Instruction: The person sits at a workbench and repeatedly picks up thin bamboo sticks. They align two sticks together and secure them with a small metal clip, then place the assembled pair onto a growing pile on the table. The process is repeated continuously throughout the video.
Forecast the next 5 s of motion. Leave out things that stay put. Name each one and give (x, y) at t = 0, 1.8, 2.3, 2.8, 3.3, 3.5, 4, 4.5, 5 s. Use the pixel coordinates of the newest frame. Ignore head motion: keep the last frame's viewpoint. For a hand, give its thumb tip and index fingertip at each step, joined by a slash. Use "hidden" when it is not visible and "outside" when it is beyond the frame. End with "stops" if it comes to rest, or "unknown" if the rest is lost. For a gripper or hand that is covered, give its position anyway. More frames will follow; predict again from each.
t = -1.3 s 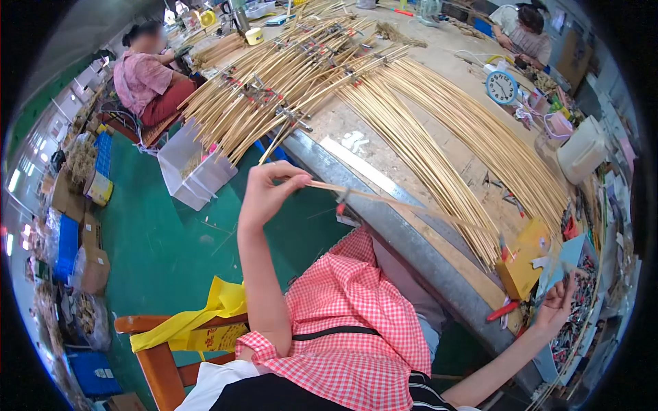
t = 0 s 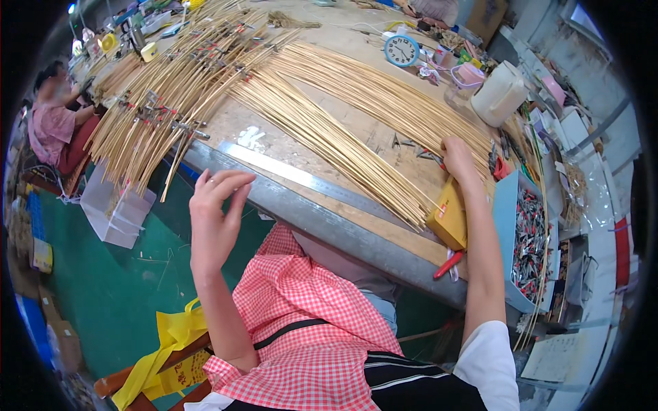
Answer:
bundle of thin bamboo sticks: hidden (266, 184) (281, 188) (284, 196) (285, 195) (296, 195) (287, 193) (308, 195) (376, 189)
left hand: (243, 184)/(246, 175) (258, 184)/(267, 176) (274, 188)/(282, 181) (275, 190)/(283, 187) (280, 191)/(287, 187) (289, 192)/(297, 188) (279, 191)/(286, 185) (312, 202)/(315, 202) (347, 236)/(349, 218)
right hand: (446, 150)/(446, 148) (383, 255)/(381, 250) (367, 264)/(366, 254) (396, 199)/(396, 197) (442, 190)/(440, 186) (466, 225)/(464, 225) (376, 268)/(377, 267) (355, 259)/(354, 253) (368, 244)/(366, 238)

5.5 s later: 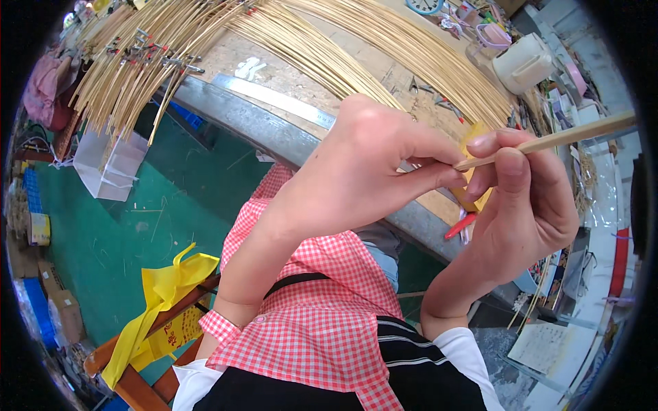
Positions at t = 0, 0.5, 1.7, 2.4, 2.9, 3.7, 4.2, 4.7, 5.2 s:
bundle of thin bamboo sticks: (535, 145) (472, 135) (393, 84) (437, 110) (450, 151) (395, 177) (400, 188) (378, 163) (367, 145)
small dark metal clip: hidden hidden (405, 100) (392, 152) (382, 179) (312, 195) (265, 206) (248, 210) (244, 211)
metal clip with red tip: hidden hidden hidden hidden hidden hidden hidden (459, 113) (435, 130)
left hand: (445, 176)/(457, 159) (399, 178)/(405, 167) (340, 149)/(349, 150) (362, 167)/(369, 168) (346, 180)/(353, 181) (359, 189)/(367, 177) (363, 196)/(368, 186) (350, 172)/(352, 177) (342, 158)/(346, 162)
right hand: (508, 143)/(501, 128) (421, 163)/(424, 159) (408, 111)/(405, 105) (396, 166)/(390, 145) (472, 151)/(467, 132) (336, 203)/(331, 191) (431, 182)/(430, 176) (426, 148)/(421, 138) (462, 116)/(463, 113)

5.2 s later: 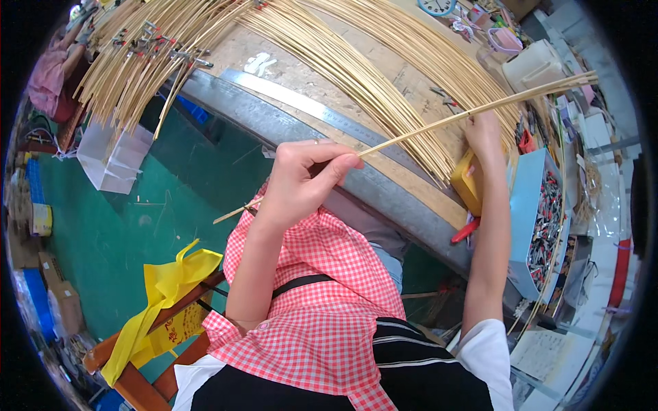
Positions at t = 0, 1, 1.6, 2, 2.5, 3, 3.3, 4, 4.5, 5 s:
bundle of thin bamboo sticks: (378, 147) (383, 163) (388, 182) (388, 183) (388, 178) (384, 190) (371, 186) (363, 198) (335, 165) (339, 165)
small dark metal clip: (251, 210) (254, 209) (251, 217) (249, 222) (246, 224) (242, 227) (233, 226) (241, 212) (215, 217) (210, 223)
metal clip with red tip: (446, 133) (386, 174) (387, 190) (388, 202) (388, 195) hidden hidden hidden hidden hidden
small metal clip: hidden hidden hidden hidden hidden hidden hidden hidden (454, 112) (387, 169)
left hand: (352, 159)/(357, 163) (368, 170)/(371, 164) (371, 190)/(372, 181) (372, 189)/(378, 180) (317, 136)/(327, 130) (377, 196)/(390, 178) (367, 189)/(375, 178) (374, 195)/(375, 202) (347, 159)/(351, 164) (353, 159)/(356, 159)
right hand: (471, 119)/(472, 116) (384, 184)/(378, 169) (458, 177)/(453, 159) (458, 174)/(452, 167) (456, 174)/(451, 167) (362, 197)/(360, 192) (396, 186)/(399, 162) (399, 198)/(397, 190) (459, 112)/(461, 106) (389, 180)/(381, 159)

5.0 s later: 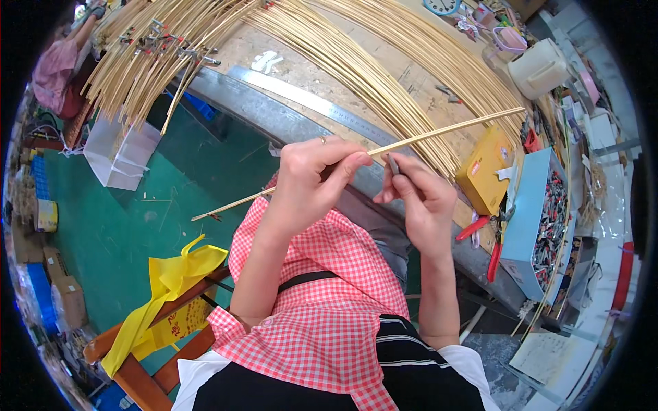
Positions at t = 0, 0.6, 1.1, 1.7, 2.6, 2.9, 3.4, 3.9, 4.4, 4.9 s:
bundle of thin bamboo sticks: (344, 161) (347, 176) (375, 172) (399, 135) outside hidden hidden hidden hidden hidden
bundle of thin bamboo sticks: hidden hidden hidden hidden hidden hidden hidden (452, 37) (318, 106) (299, 119)
small dark metal clip: (215, 217) (214, 209) (233, 185) (256, 136) hidden hidden hidden hidden hidden hidden
metal clip with red tip: hidden hidden (368, 187) (457, 165) hidden hidden hidden hidden hidden hidden
small metal clip: (393, 165) (391, 177) (501, 197) (524, 184) hidden hidden hidden hidden hidden hidden
left hand: (359, 155)/(361, 155) (377, 172)/(380, 169) (310, 141)/(318, 125) (219, 129)/(217, 119) (164, 56)/(167, 39) (319, 137)/(339, 124) (384, 190)/(396, 179) (383, 182)/(396, 171) (325, 118)/(343, 105) (296, 112)/(317, 109)
right hand: (395, 176)/(386, 155) (399, 182)/(397, 160) (530, 190)/(519, 184) (546, 200)/(540, 187) (511, 156)/(506, 149) (481, 112)/(482, 110) (491, 105)/(491, 103) (513, 108)/(510, 105) (406, 213)/(401, 206) (416, 201)/(410, 200)

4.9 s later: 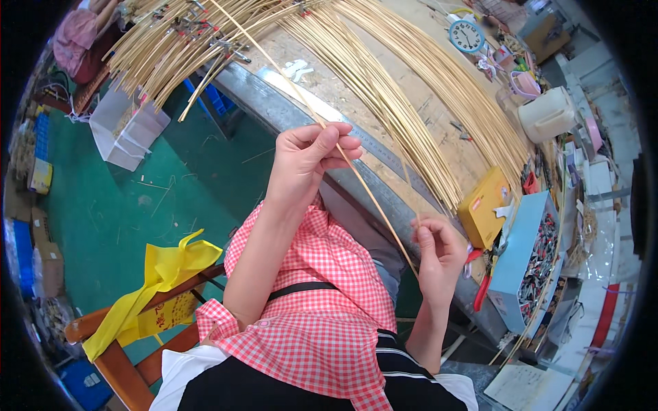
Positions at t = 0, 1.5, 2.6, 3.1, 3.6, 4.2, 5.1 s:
bundle of thin bamboo sticks: (329, 134) (334, 142) (341, 147) (361, 155) (538, 153) (493, 149) (437, 111)
left hand: (329, 127)/(347, 127) (341, 141)/(353, 142) (345, 141)/(358, 141) (368, 160)/(376, 154) (452, 193)/(460, 181) (413, 185)/(422, 175) (377, 164)/(385, 166)
right hand: (422, 227)/(417, 226) (451, 191)/(452, 191) (410, 252)/(416, 251) (396, 236)/(398, 229) (498, 170)/(501, 159) (445, 170)/(449, 168) (471, 147)/(470, 141)

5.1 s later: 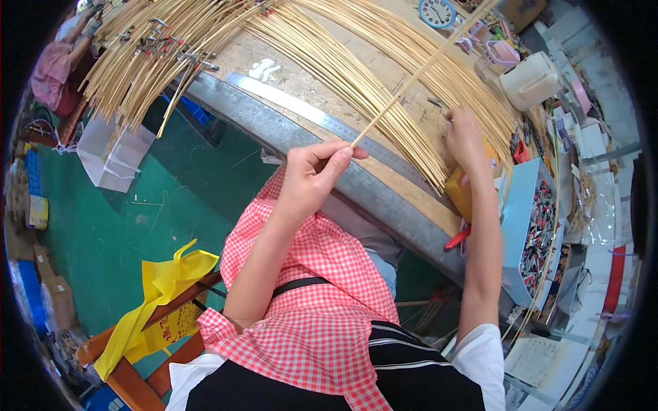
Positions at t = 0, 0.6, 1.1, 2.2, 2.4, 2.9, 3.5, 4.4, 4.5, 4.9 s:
bundle of thin bamboo sticks: (406, 88) (472, 138) (476, 153) (419, 205) (417, 211) (402, 195) (401, 198) (369, 154) (373, 156) (389, 174)
small metal clip: (449, 116) (412, 185) (423, 183) (302, 209) (285, 213) (270, 207) (261, 211) (244, 212) (246, 211) (258, 210)
small metal clip: (434, 102) (434, 102) (434, 102) (434, 102) (434, 102) (434, 102) (434, 102) (412, 124) (393, 159) (390, 188)
left hand: (350, 151)/(361, 152) (384, 186)/(390, 187) (388, 193)/(392, 192) (379, 213)/(395, 186) (379, 218)/(392, 200) (363, 202)/(371, 192) (376, 208)/(380, 204) (346, 166)/(349, 166) (351, 167)/(354, 166) (367, 182)/(371, 180)
right hand: (452, 122)/(450, 116) (417, 187)/(413, 165) (422, 189)/(420, 167) (367, 207)/(364, 198) (352, 210)/(348, 202) (433, 208)/(441, 184) (419, 200)/(419, 190) (414, 131)/(409, 124) (398, 165)/(387, 156) (389, 198)/(382, 183)

